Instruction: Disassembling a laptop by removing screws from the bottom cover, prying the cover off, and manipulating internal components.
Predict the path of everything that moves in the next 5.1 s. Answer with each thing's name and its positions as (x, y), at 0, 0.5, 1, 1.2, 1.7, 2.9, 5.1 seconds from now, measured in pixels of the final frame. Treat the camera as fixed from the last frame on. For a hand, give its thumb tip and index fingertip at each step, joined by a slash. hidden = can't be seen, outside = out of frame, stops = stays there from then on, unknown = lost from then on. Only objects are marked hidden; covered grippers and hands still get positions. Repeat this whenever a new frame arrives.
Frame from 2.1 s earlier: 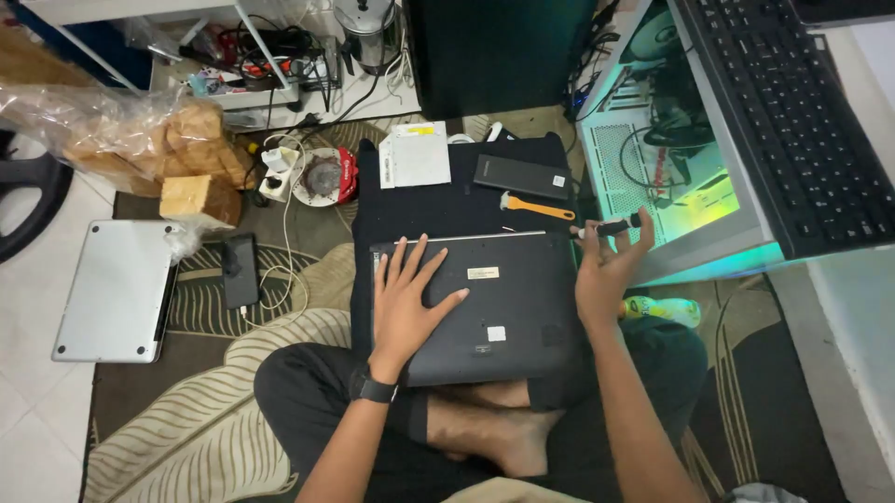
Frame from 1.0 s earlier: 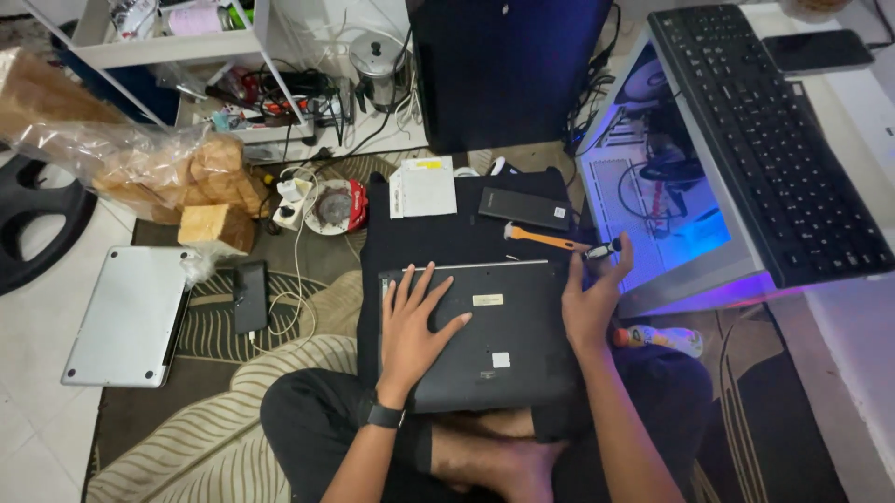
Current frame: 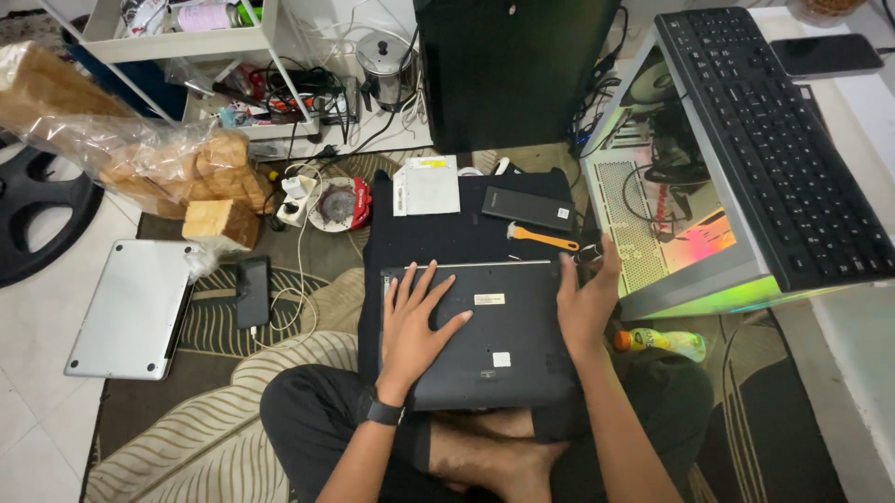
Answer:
black and silver screwdriver: (589, 253) (590, 255) (588, 254) (589, 254) (534, 244) (495, 264) (496, 260)
left hand: (472, 314)/(454, 280) (471, 314)/(454, 279) (472, 313)/(453, 279) (472, 313)/(453, 278) (472, 311)/(455, 278) (654, 358)/(650, 340) unknown
right hand: (567, 257)/(610, 236) (574, 259)/(610, 236) (573, 260)/(610, 238) (578, 257)/(618, 233) (521, 257)/(556, 224) (489, 270)/(495, 242) (490, 269)/(497, 240)

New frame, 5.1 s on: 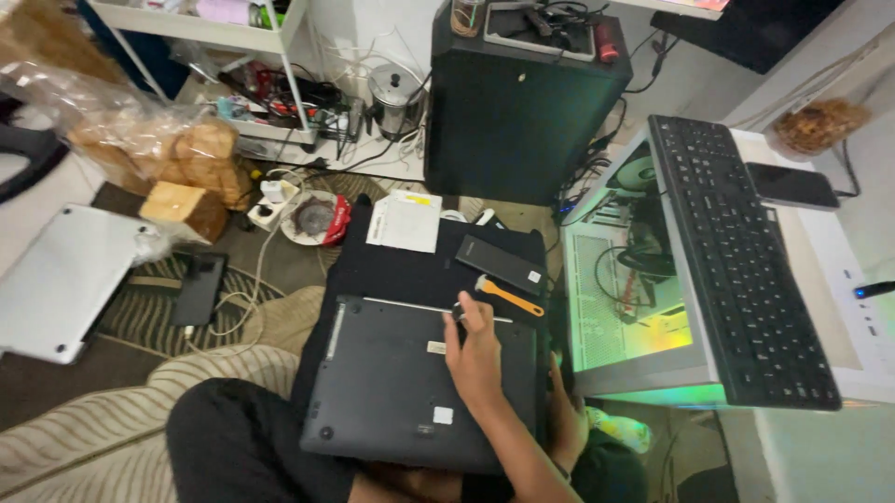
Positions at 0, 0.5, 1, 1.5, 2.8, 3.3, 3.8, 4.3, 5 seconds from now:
black and silver screwdriver: (459, 312) (469, 310) (469, 307) (466, 309) (456, 301) (364, 267) (361, 281) (373, 285) (369, 286)
right hand: (452, 318)/(464, 291) (455, 316)/(478, 289) (455, 321)/(480, 293) (462, 323)/(500, 288) (553, 372)/(565, 340) (553, 332)/(560, 342) (551, 335)/(557, 345) (547, 342)/(559, 349) (545, 366)/(543, 345)

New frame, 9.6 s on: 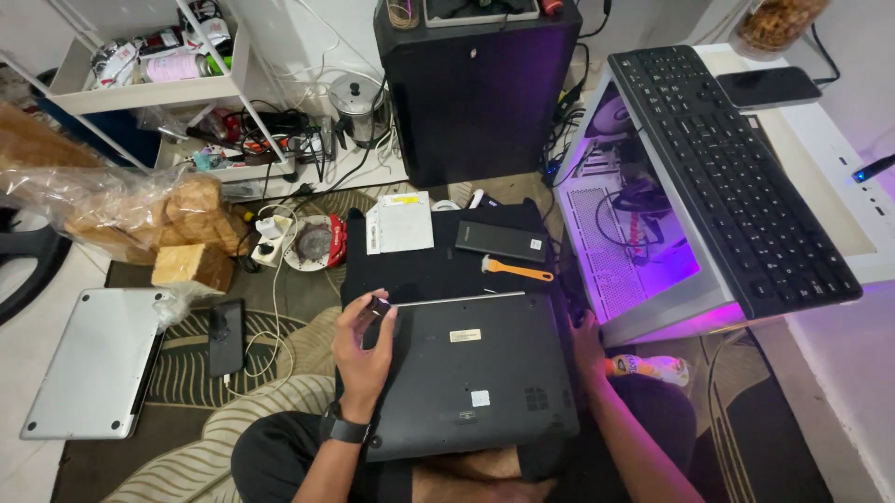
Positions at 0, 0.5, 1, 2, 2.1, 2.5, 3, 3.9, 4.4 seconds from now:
black and silver screwdriver: (379, 306) (384, 304) (381, 301) (382, 302) (381, 303) (381, 304) (376, 302) (322, 301) (333, 302)
left hand: (393, 313)/(367, 295) (396, 314)/(374, 294) (390, 311)/(369, 291) (392, 310)/(374, 290) (390, 312)/(369, 293) (394, 312)/(371, 296) (386, 310)/(363, 291) (332, 303)/(305, 289) (350, 309)/(322, 293)
right hand: (577, 332)/(564, 312) (583, 328)/(565, 313) (583, 326)/(564, 310) (576, 334)/(564, 316) (577, 332)/(565, 314) (581, 328)/(566, 312) (574, 326)/(567, 311) (594, 325)/(588, 305) (585, 320)/(586, 313)

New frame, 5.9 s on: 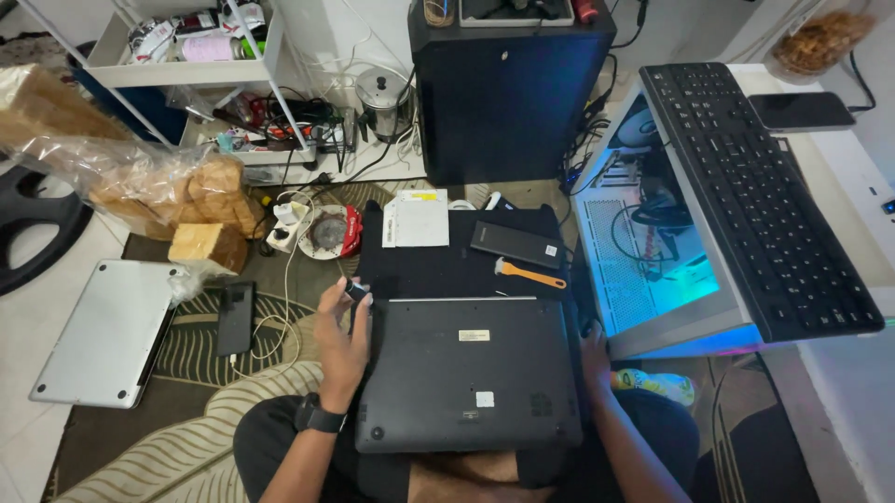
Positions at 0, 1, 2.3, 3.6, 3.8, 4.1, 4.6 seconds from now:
left hand: (363, 303)/(339, 280) (364, 300)/(340, 280) (359, 303)/(336, 280) (368, 301)/(346, 280) (370, 298)/(343, 281) (365, 299)/(341, 277) (363, 302)/(318, 275)
right hand: (589, 336)/(579, 325) (583, 341)/(573, 320) (581, 344)/(571, 327) (576, 343)/(581, 321) (582, 339)/(579, 326) (578, 338)/(578, 321) (579, 311)/(592, 317)

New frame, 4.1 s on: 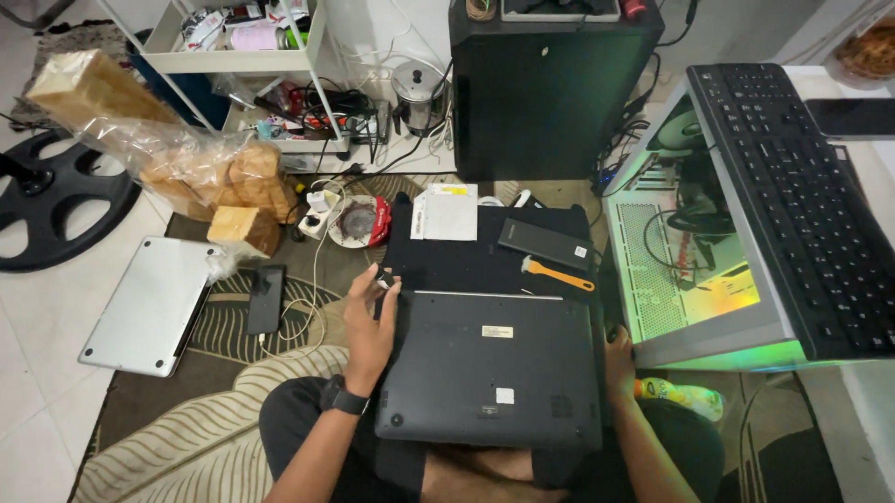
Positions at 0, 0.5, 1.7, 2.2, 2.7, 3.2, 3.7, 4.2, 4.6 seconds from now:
black and silver screwdriver: (385, 281) (382, 281) (582, 370) (530, 347) (513, 351) (505, 358) (505, 355) (506, 355) (575, 330)
black laptop: (492, 366) (492, 366) (494, 354) (496, 345) stops
left hand: (392, 289)/(371, 265) (391, 292)/(349, 263) (465, 431)/(464, 362) (468, 420)/(461, 356) (474, 412)/(465, 357) (452, 329)/(442, 293) stops
right hand: (602, 343)/(602, 326) (605, 315)/(618, 323) (580, 368)/(626, 353) (516, 358)/(552, 327) (495, 359)/(520, 335) (491, 364)/(507, 337) (495, 360)/(514, 341) (494, 362)/(511, 343) (568, 329)/(621, 309)

